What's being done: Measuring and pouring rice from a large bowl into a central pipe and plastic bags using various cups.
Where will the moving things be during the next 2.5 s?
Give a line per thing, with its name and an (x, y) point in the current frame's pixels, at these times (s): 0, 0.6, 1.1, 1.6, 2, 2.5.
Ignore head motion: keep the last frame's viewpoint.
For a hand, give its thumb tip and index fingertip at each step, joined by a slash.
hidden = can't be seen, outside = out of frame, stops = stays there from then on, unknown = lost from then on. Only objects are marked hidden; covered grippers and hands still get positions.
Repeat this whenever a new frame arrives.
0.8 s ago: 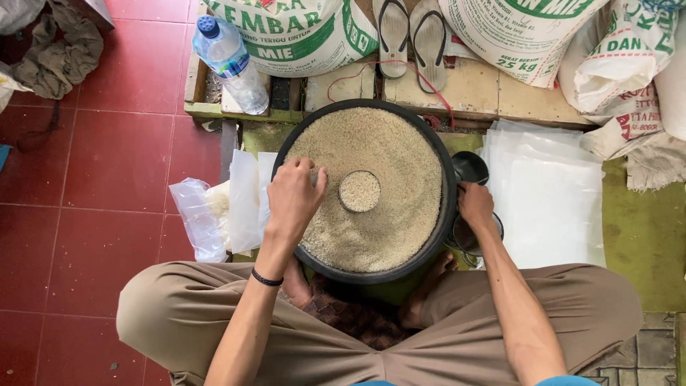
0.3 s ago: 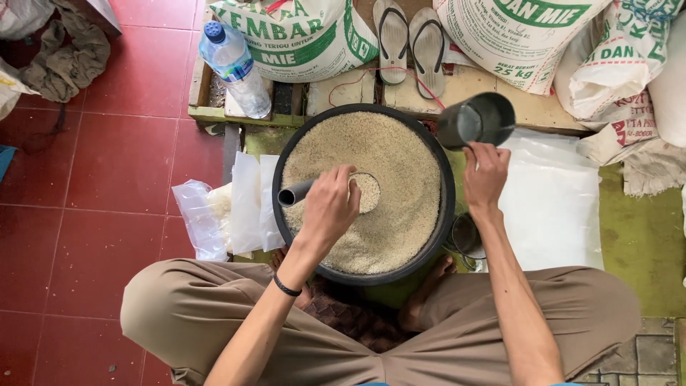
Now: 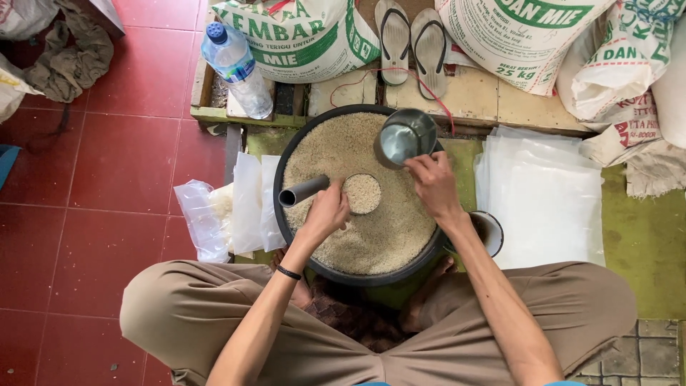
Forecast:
dark metal measuring cup: (406, 138) (397, 158) stops
small cup filled with rice: (361, 194) (363, 195) (361, 194) (379, 199) (393, 200) (403, 193)
left hand: (346, 198)/(348, 182) (346, 198)/(347, 185) (345, 194)/(351, 192) (366, 202)/(370, 198) (371, 206)/(380, 185) (390, 195)/(384, 174)
right hand: (408, 167)/(407, 164) (393, 184)/(402, 185) (395, 184)/(399, 172) (394, 193)/(383, 189) (402, 194)/(394, 182) (415, 186)/(407, 173)

